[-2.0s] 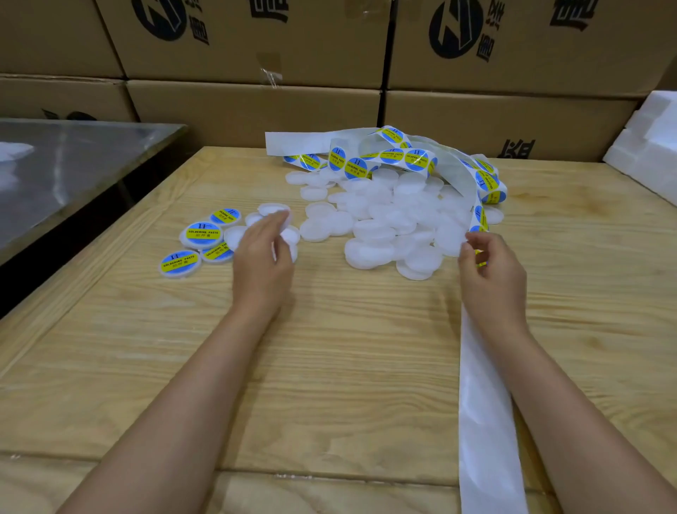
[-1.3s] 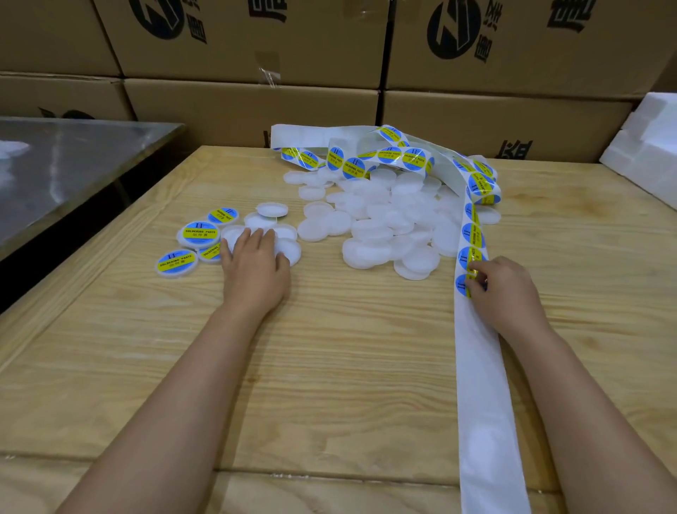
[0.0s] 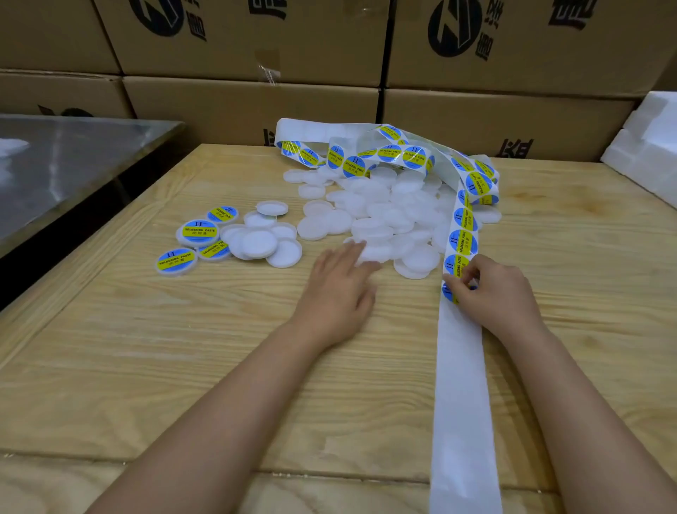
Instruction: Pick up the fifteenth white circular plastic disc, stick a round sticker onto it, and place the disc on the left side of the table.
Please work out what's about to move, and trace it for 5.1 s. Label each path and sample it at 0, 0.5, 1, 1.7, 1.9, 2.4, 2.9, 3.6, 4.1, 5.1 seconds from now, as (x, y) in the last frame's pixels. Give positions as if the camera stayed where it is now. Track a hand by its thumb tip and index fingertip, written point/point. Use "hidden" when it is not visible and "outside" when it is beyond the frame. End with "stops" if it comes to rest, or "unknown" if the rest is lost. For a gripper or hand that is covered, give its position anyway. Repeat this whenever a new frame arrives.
white plastic disc: (373, 250) (372, 250) (381, 265) (383, 267) (383, 279) (377, 269) (382, 279) (385, 278) (384, 279) (397, 274)
round blue and yellow sticker: (455, 290) (472, 305) (440, 210) (433, 218) (425, 225) (433, 229) (389, 273) (385, 277) (384, 278) (398, 272)
left hand: (373, 283)/(378, 263) (368, 281)/(375, 259) (361, 265)/(364, 237) (370, 262)/(379, 251) (372, 261)/(381, 265) (360, 253)/(373, 261) (372, 253)/(385, 269) (370, 256)/(386, 272) (371, 258)/(386, 273) (382, 261)/(395, 275)
right hand: (447, 272)/(466, 283) (472, 236)/(467, 288) (431, 244)/(437, 222) (392, 269)/(423, 229) (399, 270)/(415, 236) (433, 240)/(441, 239) (401, 265)/(394, 265) (400, 268)/(400, 274) (396, 270)/(396, 278) (386, 257)/(405, 256)

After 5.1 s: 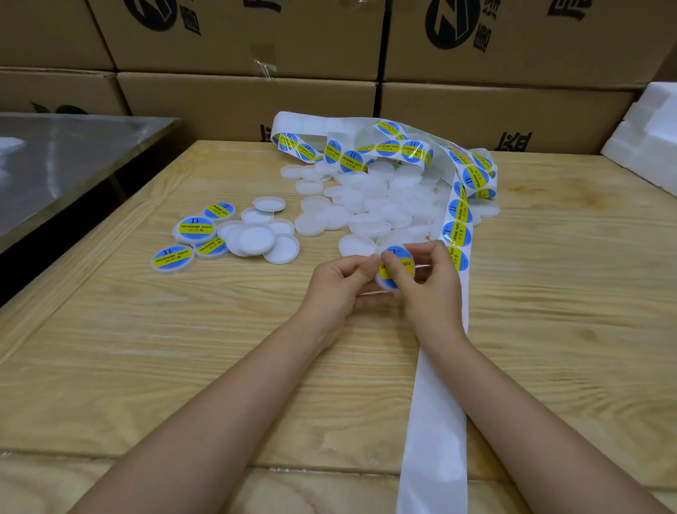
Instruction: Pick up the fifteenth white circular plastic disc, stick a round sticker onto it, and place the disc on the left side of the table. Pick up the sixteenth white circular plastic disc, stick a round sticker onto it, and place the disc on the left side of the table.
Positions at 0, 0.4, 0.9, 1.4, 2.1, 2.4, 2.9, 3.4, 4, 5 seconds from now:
white plastic disc: (395, 268) (379, 260) (371, 265) (259, 229) stops
white plastic disc: hidden hidden hidden (357, 248) (357, 248) (357, 248) (360, 248) (355, 248) (342, 243) (390, 257)
round blue and yellow sticker: (396, 267) (379, 259) (371, 264) hidden hidden hidden hidden hidden hidden hidden
round blue and yellow sticker: (457, 259) (457, 259) (453, 257) (451, 256) (447, 285) (447, 282) (447, 283) (447, 285) (444, 288) (425, 201)
left hand: (380, 256)/(393, 270) (356, 241)/(377, 253) (354, 246)/(367, 261) (261, 241)/(258, 231) (413, 318)/(423, 301) (426, 331)/(435, 320) (356, 267)/(351, 237) (352, 250)/(352, 253) (325, 240)/(328, 243) (373, 253)/(394, 260)
right hand: (384, 251)/(402, 250) (376, 269)/(389, 242) (411, 245)/(417, 234) (452, 271)/(445, 265) (451, 279)/(456, 265) (449, 275)/(451, 258) (449, 274)/(457, 270) (450, 274)/(460, 269) (438, 272)/(456, 276) (397, 261)/(417, 209)

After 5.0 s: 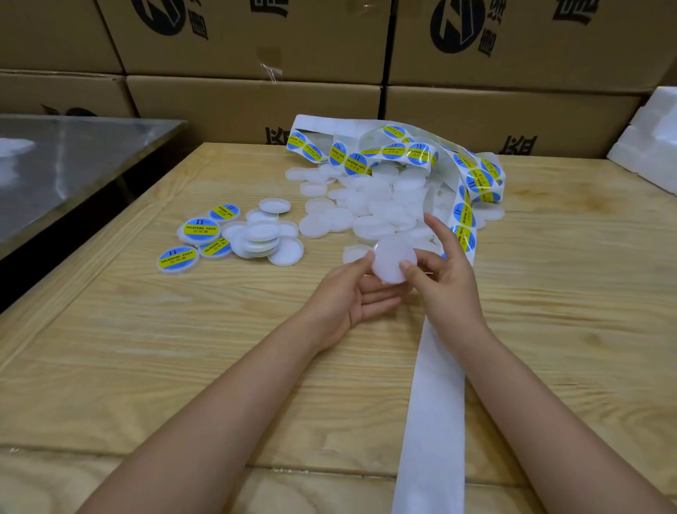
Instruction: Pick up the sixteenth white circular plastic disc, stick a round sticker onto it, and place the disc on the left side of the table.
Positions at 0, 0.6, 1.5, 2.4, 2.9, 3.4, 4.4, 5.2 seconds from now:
white plastic disc: (394, 260) (379, 266) (385, 273) (384, 266) (403, 272) (391, 260) (382, 265) (206, 236)
round blue and yellow sticker: (428, 203) (403, 248) (385, 271) (384, 265) (404, 272) (392, 259) (382, 264) (207, 235)
left hand: (377, 255)/(398, 263) (364, 260)/(381, 254) (371, 265)/(393, 261) (370, 258)/(390, 258) (399, 271)/(412, 258) (381, 258)/(398, 255) (373, 267)/(375, 239) (191, 238)/(189, 226)
right hand: (401, 264)/(421, 212) (415, 248)/(413, 249) (400, 260)/(396, 263) (396, 259)/(419, 220) (405, 244)/(413, 258) (379, 265)/(398, 247) (403, 255)/(401, 253) (448, 277)/(448, 265)

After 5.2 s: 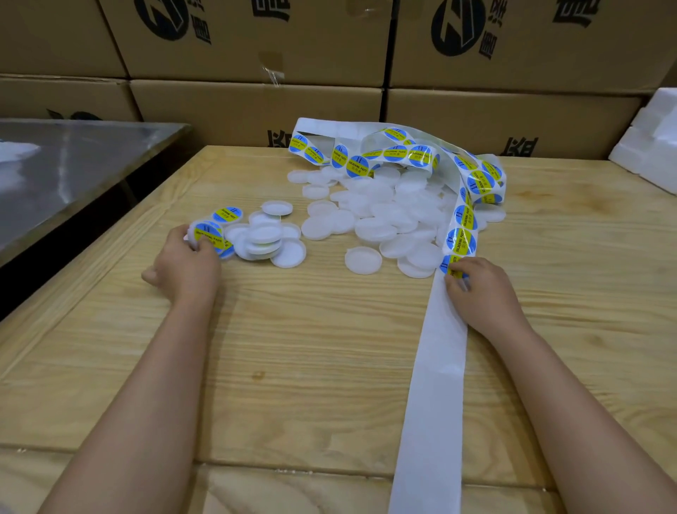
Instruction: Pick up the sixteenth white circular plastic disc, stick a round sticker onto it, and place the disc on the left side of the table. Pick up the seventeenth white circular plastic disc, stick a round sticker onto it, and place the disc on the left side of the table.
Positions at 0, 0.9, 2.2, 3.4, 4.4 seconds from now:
white plastic disc: (209, 238) (217, 261) stops
white plastic disc: (363, 260) (363, 260) (363, 260) (357, 268) (385, 278)
round blue and yellow sticker: (210, 237) (217, 260) stops
round blue and yellow sticker: (454, 266) (449, 288) (448, 292) (455, 260) (389, 276)
left hand: (195, 241)/(192, 228) (439, 343)/(452, 324) (436, 335)/(434, 338) (359, 276)/(355, 278) (371, 257)/(382, 267)
right hand: (450, 279)/(450, 266) (448, 282)/(454, 267) (451, 286)/(453, 285) (472, 255)/(454, 250) (403, 272)/(398, 271)

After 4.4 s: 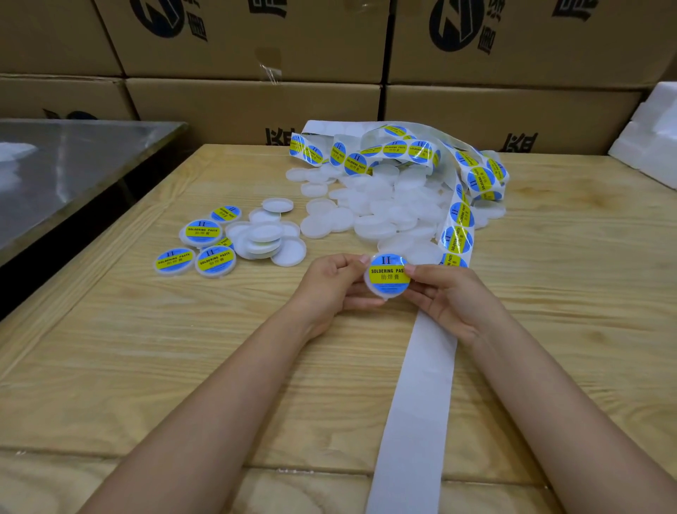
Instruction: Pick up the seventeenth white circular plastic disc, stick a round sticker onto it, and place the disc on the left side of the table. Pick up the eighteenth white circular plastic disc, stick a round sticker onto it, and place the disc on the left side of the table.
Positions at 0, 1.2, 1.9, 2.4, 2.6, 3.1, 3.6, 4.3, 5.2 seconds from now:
white plastic disc: (385, 277) (387, 274) (389, 272) (395, 269) (384, 261) (373, 263) (224, 234) (225, 240) (225, 240)
round blue and yellow sticker: (389, 274) (386, 273) (389, 271) (395, 268) (383, 260) (372, 262) hidden hidden hidden
round blue and yellow sticker: (454, 262) (454, 262) (454, 262) (454, 262) (454, 262) (452, 263) (451, 263) (453, 278) (453, 283)
left hand: (370, 256)/(382, 266) (376, 264)/(385, 259) (380, 264)/(387, 258) (386, 263)/(389, 253) (365, 250)/(378, 248) (355, 248)/(366, 251) (225, 236)/(225, 229) (396, 295)/(411, 276) (435, 358)/(442, 323)
right hand: (403, 270)/(398, 269) (401, 268)/(400, 273) (401, 258)/(401, 257) (373, 262)/(399, 259) (373, 275)/(391, 257) (409, 249)/(408, 245) (452, 272)/(450, 244) (449, 275)/(454, 257) (455, 273)/(457, 269)

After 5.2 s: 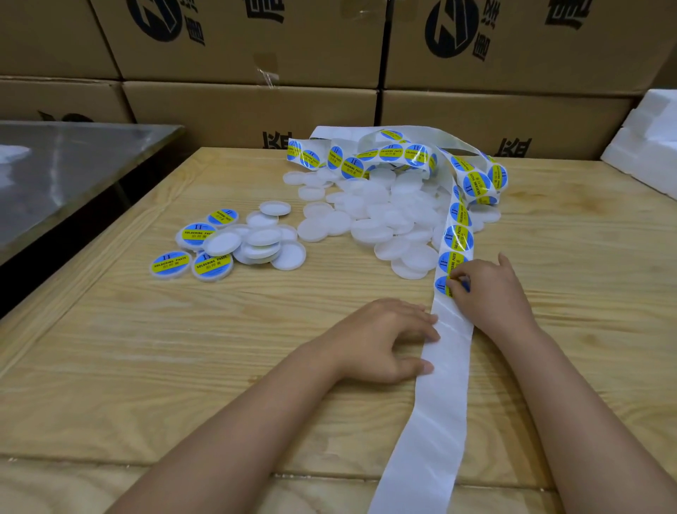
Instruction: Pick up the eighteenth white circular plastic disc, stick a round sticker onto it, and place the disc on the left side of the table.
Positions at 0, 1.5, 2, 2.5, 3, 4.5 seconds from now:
white plastic disc: (420, 258) (377, 250) (391, 250) (393, 260) (397, 271) (404, 272)
round blue and yellow sticker: (450, 286) (464, 290) (422, 213) (430, 212) (402, 268) (405, 271)
left hand: (432, 361)/(439, 327) (353, 239)/(368, 252) (378, 263)/(382, 254) (369, 256)/(386, 259) (378, 263)/(395, 265) (392, 270)/(397, 266)
right hand: (451, 277)/(453, 272) (472, 238)/(448, 271) (405, 258)/(421, 221) (418, 244)/(435, 222) (410, 262)/(410, 259) (416, 250)/(417, 255)

